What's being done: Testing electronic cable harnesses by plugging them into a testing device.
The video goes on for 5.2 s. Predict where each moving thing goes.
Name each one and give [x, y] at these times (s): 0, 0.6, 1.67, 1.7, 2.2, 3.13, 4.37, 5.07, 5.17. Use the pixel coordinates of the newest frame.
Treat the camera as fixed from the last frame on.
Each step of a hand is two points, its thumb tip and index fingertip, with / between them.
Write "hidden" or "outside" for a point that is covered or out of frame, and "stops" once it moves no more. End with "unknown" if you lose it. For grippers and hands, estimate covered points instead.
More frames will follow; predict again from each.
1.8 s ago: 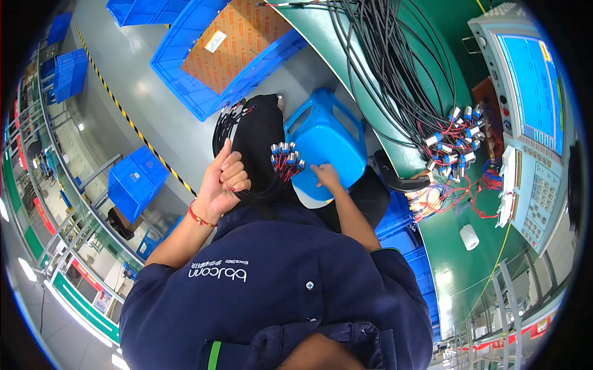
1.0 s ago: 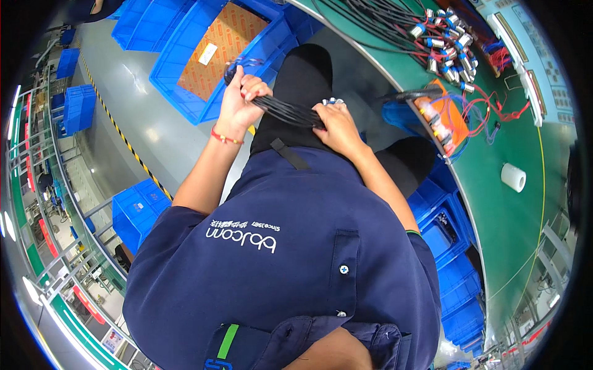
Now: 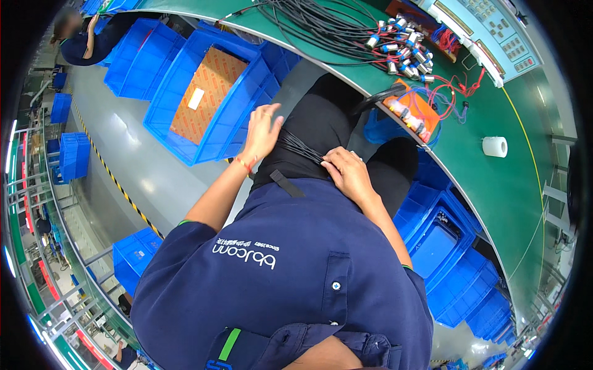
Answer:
bundle of black cable harnesses: [302, 150] [318, 150] [325, 148] [325, 148] [325, 148] [325, 148] [325, 148] [316, 153] [317, 150]
black cable harness: hidden hidden [383, 206] [382, 205] [378, 207] [391, 203] [314, 24] hidden hidden
left hand: [281, 121]/[279, 111] [315, 158]/[320, 158] [394, 149]/[395, 153] [396, 151]/[398, 154] [412, 150]/[415, 159] [418, 140]/[419, 153] outside [339, 156]/[335, 153] [347, 156]/[347, 153]
right hand: [325, 165]/[329, 162] [350, 168]/[350, 174] [458, 220]/[450, 218] [454, 216]/[446, 215] [435, 197]/[429, 196] [451, 203]/[447, 207] [429, 25]/[421, 26] [388, 80]/[380, 59] [368, 137]/[365, 120]

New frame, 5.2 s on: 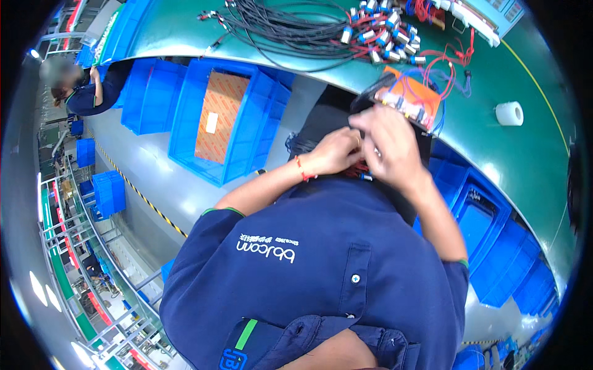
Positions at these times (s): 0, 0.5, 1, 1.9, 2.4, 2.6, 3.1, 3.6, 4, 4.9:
bundle of black cable harnesses: [326, 154] [341, 159] [334, 153] stops
black cable harness: hidden [369, 158] [371, 158] [396, 179] [407, 175] [407, 175] [409, 176] [414, 174] [413, 171] [290, 30]
left hand: [360, 153]/[360, 150] [342, 158]/[347, 155] [291, 142]/[295, 137] [365, 137]/[376, 136] [418, 136]/[419, 134] [419, 137]/[419, 132] [416, 135]/[417, 134] [419, 130]/[426, 139] [425, 126]/[430, 141] outside
right hand: [368, 136]/[359, 121] [479, 167]/[467, 179] [479, 170]/[468, 177] [480, 191]/[475, 191] [482, 201]/[478, 197] [482, 198]/[478, 194] [479, 197]/[475, 194] [481, 191]/[477, 195] [484, 184]/[482, 189] outside

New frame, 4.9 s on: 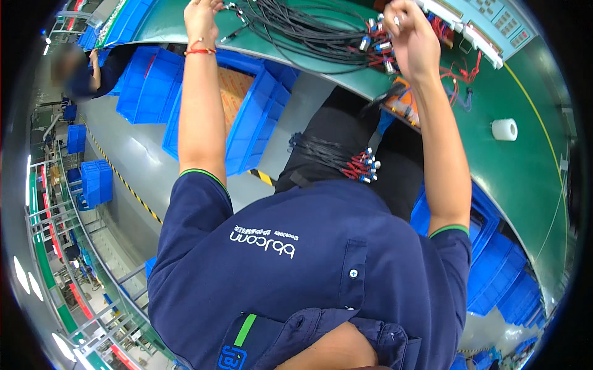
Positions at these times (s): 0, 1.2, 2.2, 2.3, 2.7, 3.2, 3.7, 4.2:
black cable harness: hidden [370, 147] [401, 148] [408, 144] [406, 208] [411, 196] [412, 193] [416, 197]
left hand: outside [321, 130]/[328, 127] [287, 111]/[299, 98] [305, 113]/[318, 99] [398, 145]/[401, 148] [420, 145]/[418, 144] [421, 141]/[419, 141] [424, 132]/[428, 148]
right hand: [404, 13]/[392, 7] [437, 182]/[434, 178] [491, 221]/[489, 216] [502, 220]/[494, 221] [493, 204]/[481, 210] [475, 206]/[469, 205] [476, 203]/[470, 202] [477, 201]/[476, 203]

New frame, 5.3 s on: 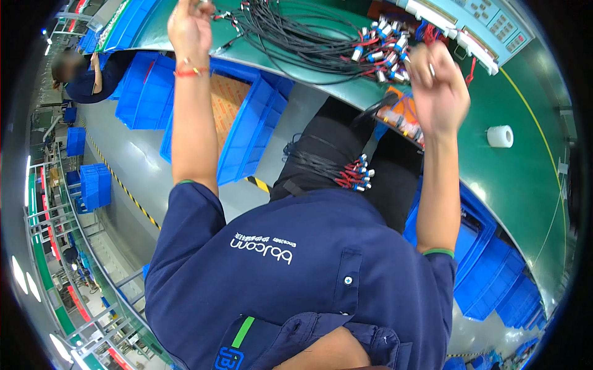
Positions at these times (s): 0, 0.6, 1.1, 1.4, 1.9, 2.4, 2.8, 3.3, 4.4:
bundle of black cable harnesses: [327, 167] [330, 168] [338, 165] stops
black cable harness: hidden hidden [339, 172] [370, 171] [392, 167] [401, 190] [405, 190] [402, 193] [307, 57]
left hand: outside [331, 149]/[331, 140] [339, 166]/[337, 165] [320, 155]/[328, 155] [319, 124]/[331, 114] [399, 160]/[407, 157] [416, 152]/[417, 156] [415, 138]/[421, 154] [192, 7]/outside
right hand: [440, 65]/[436, 70] [390, 17]/[382, 19] [345, 196]/[345, 187] [446, 200]/[439, 197] [482, 212]/[474, 210] [470, 220]/[467, 222] [469, 217]/[465, 214] [468, 210]/[466, 212] [416, 28]/[412, 32]

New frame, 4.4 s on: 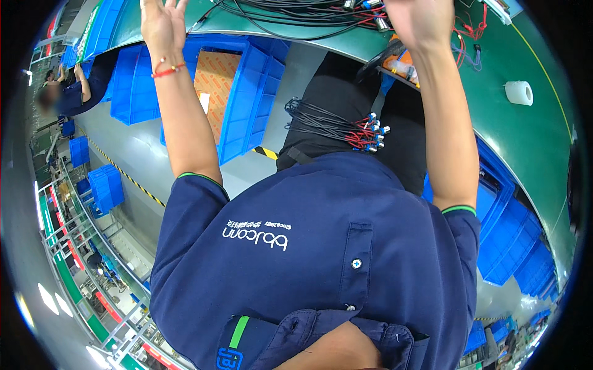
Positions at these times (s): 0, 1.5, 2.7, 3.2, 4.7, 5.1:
black cable harness: hidden [427, 128] [428, 174] [437, 160] outside hidden
left hand: outside [367, 109]/[373, 106] [426, 98]/[440, 107] [429, 98]/[433, 99] outside [333, 105]/[335, 101]
right hand: outside [514, 201]/[509, 194] [494, 186]/[490, 175] [492, 182]/[487, 173] [450, 1]/outside outside

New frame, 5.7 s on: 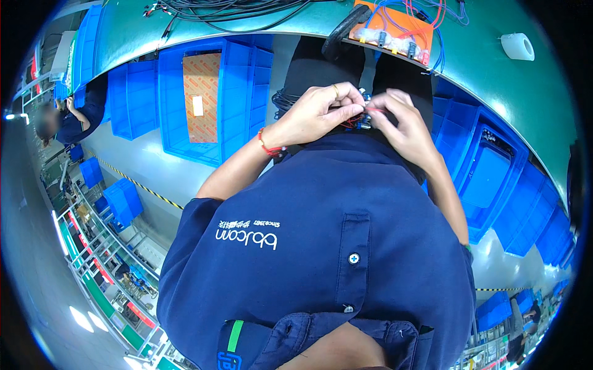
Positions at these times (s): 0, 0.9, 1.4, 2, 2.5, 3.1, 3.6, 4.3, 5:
bundle of black cable harnesses: [320, 111] [315, 109] [315, 109] [315, 109] [315, 109] [315, 109] [315, 109] [320, 114] [334, 112]
black cable harness: [343, 108] [432, 142] [435, 157] [436, 152] [436, 150] [305, 45] hidden hidden hidden
black cable harness: hidden hidden hidden hidden hidden hidden hidden [333, 110] [422, 101]
left hand: [359, 107]/[358, 106] [392, 77]/[402, 86] [409, 73]/[410, 84] [407, 63]/[415, 71] [422, 67]/[429, 86] [146, 14]/outside [281, 71]/[289, 72] [341, 112]/[343, 111] [317, 72]/[331, 64]
right hand: [371, 117]/[371, 103] [522, 192]/[522, 185] [521, 180]/[520, 170] [520, 169]/[516, 167] [524, 156]/[519, 159] [515, 54]/[509, 58] outside [361, 122]/[360, 107] [538, 180]/[529, 183]

